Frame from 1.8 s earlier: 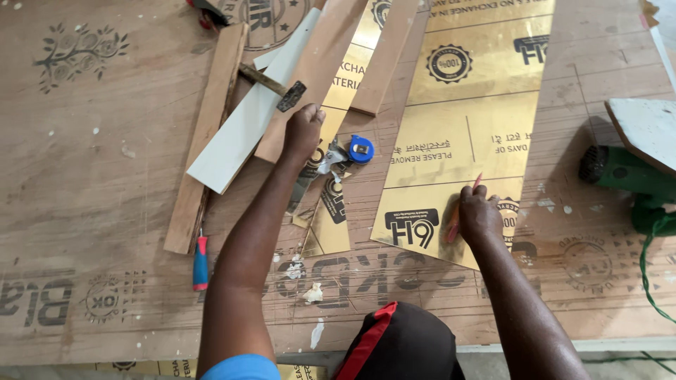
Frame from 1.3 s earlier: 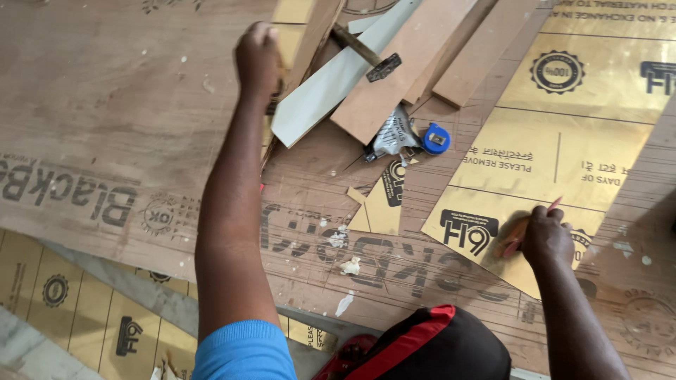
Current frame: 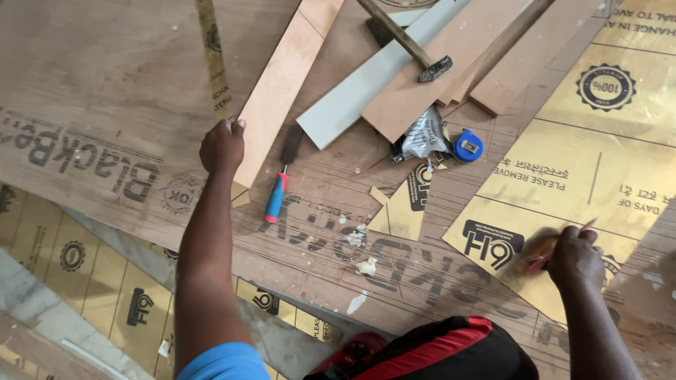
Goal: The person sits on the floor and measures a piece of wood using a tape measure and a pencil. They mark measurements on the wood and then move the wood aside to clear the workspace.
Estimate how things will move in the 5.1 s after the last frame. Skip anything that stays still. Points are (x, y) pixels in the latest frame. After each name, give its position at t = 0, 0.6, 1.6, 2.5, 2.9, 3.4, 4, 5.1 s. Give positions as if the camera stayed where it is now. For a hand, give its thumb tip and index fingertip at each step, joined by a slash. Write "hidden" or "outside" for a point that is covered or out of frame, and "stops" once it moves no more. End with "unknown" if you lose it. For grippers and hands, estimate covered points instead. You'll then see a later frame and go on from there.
red pencil: (562, 248) (562, 242) (567, 247) (572, 108) (541, 110) (564, 122) (439, 45) (529, 182)
narrow plywood plank: (285, 79) (109, 75) (148, 112) stops
paint-stained plywood plank: (449, 63) (449, 63) (483, 50) (231, 57) (197, 97) stops
long plywood board: (533, 53) (533, 53) (533, 53) (533, 53) (533, 53) (533, 53) (533, 53) (567, 7)
short plywood block: hidden hidden hidden (493, 62) (463, 48) (488, 53) (339, 35) (219, 108)
left hand: (241, 122)/(233, 126) (124, 113)/(104, 127) (442, 113)/(416, 81) (261, 114)/(223, 110) (441, 89)/(413, 57) (469, 67)/(453, 68) (321, 65)/(312, 64) (532, 108)/(505, 65)
right hand: (549, 257)/(570, 238) (542, 253)/(569, 233) (552, 264)/(576, 238) (549, 90)/(557, 84) (526, 91)/(547, 77) (547, 109)/(565, 98) (413, 36)/(423, 24) (526, 188)/(536, 170)

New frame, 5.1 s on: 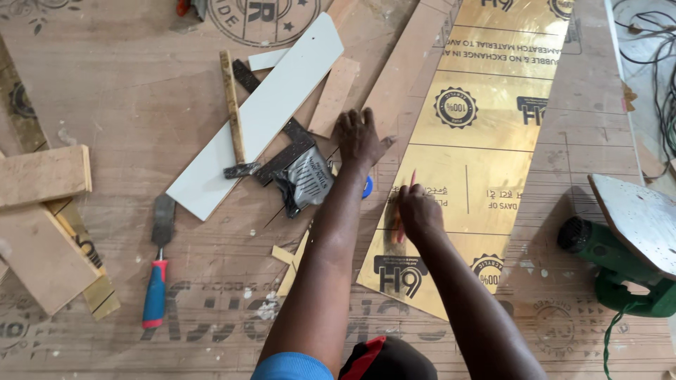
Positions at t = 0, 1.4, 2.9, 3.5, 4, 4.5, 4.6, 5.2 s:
red pencil: (407, 206) hidden (261, 244) (359, 254) (486, 281) (515, 259) (524, 259) (465, 251)
large gold laminate sheet: (475, 148) (475, 148) (475, 148) (475, 148) (470, 177) (467, 166) (478, 168) (447, 155)
blue tape measure: (365, 187) (365, 187) (365, 187) (365, 187) (365, 187) (365, 187) (372, 200) (304, 166)
long plywood board: (404, 69) (301, 205) outside stops
short plywood block: (40, 177) (40, 177) (35, 202) (226, 204) (250, 257) stops
left hand: (395, 143)/(366, 108) outside/(257, 365) (106, 189)/(99, 157) (275, 228)/(296, 169) (407, 292)/(393, 238) (383, 204)/(377, 204) (371, 205)/(371, 188) (300, 174)/(306, 155)
right hand: (405, 211)/(409, 195) (320, 241)/(325, 227) (283, 266)/(260, 245) (355, 258)/(354, 246) (480, 282)/(503, 279) (499, 259)/(509, 253) (513, 258)/(521, 250) (447, 250)/(480, 245)

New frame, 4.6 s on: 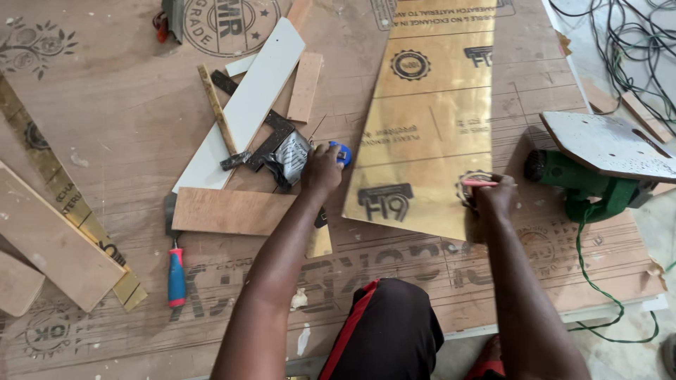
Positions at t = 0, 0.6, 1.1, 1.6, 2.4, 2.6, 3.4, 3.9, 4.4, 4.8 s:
red pencil: (484, 184) (433, 188) (394, 169) (451, 164) (439, 188) (434, 192) (424, 194) (376, 206) stops
large gold laminate sheet: (433, 116) (402, 110) (362, 105) (400, 106) (397, 126) (394, 130) (392, 127) (387, 122) stops
blue tape measure: (339, 155) (273, 133) (134, 151) stops
short plywood block: (238, 212) (238, 212) (238, 212) (238, 212) (238, 212) (238, 212) (194, 212) (171, 218) stops
plastic bag of nails: (289, 158) (289, 158) (289, 158) (289, 158) (289, 158) (289, 158) (289, 158) (289, 158) (289, 158) (226, 167)
triangular gold laminate offcut: (319, 237) (319, 237) (319, 237) (300, 217) (277, 248) stops
left hand: (343, 164)/(340, 149) (275, 148)/(277, 130) (241, 180)/(224, 155) (328, 239)/(318, 208) (284, 194)/(301, 180) (288, 183)/(291, 168) (280, 219)/(271, 194) (291, 227)/(282, 214) (276, 212)/(277, 210) (254, 178)/(255, 161)
right hand: (474, 185)/(481, 177) (418, 191)/(444, 180) (386, 174)/(398, 159) (448, 168)/(452, 157) (446, 190)/(445, 186) (438, 193)/(441, 186) (420, 199)/(433, 187) (376, 207)/(375, 188) (373, 211)/(370, 196) (374, 214)/(370, 198)

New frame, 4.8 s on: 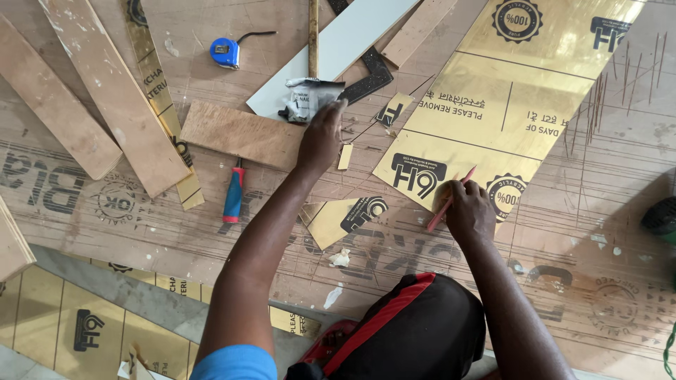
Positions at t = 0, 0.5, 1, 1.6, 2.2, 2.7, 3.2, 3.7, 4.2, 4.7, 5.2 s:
red pencil: (451, 198) (422, 191) (424, 198) (423, 200) (426, 204) (399, 181) (418, 163) (437, 145) (428, 162) (435, 143) hidden
plastic bag of nails: (312, 101) (324, 108) (295, 84) stops
gold laminate strip with white back: hidden hidden hidden hidden hidden (467, 47) (468, 46) (477, 45) (483, 64) (496, 76) (577, 112)
left hand: (335, 122)/(342, 103) (354, 136)/(351, 117) (332, 149)/(340, 122) (347, 120)/(344, 112) (369, 126)/(362, 104) (434, 128)/(426, 105) (446, 159)/(449, 122) (448, 160)/(444, 119) (449, 151)/(445, 112) (445, 151)/(440, 113) (571, 131)/(612, 114)
right hand: (449, 205)/(452, 185) (419, 197)/(421, 176) (418, 212)/(416, 182) (422, 211)/(417, 180) (419, 215)/(419, 182) (484, 173)/(486, 165) (557, 156)/(575, 140) (549, 158)/(569, 145) (541, 176)/(567, 160) (544, 185)/(567, 179) (675, 223)/outside

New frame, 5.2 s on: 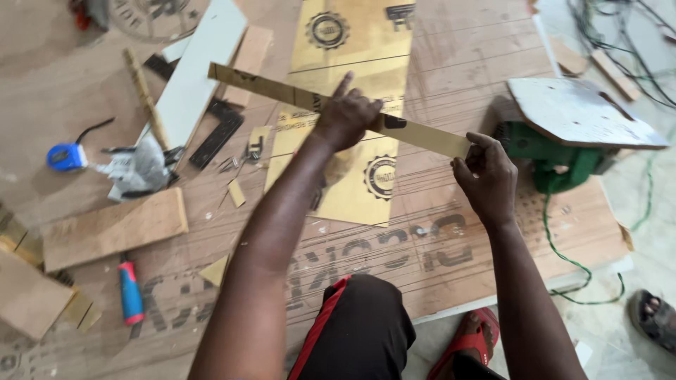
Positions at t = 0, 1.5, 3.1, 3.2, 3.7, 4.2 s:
short plywood block: (116, 228) (116, 228) (83, 230) (89, 194) (157, 194) (240, 107)
gold laminate strip with white back: (340, 109) (364, 157) (386, 173) stops
green circular saw: (565, 135) (576, 148) hidden (571, 116) (574, 128) (534, 143)
left hand: (369, 119)/(385, 97) (404, 156)/(404, 125) (116, 221)/(115, 223) (118, 211)/(109, 214) (163, 216)/(143, 157) (230, 146)/(189, 101)
right hand: (455, 157)/(469, 135) (599, 169)/(629, 165) unknown

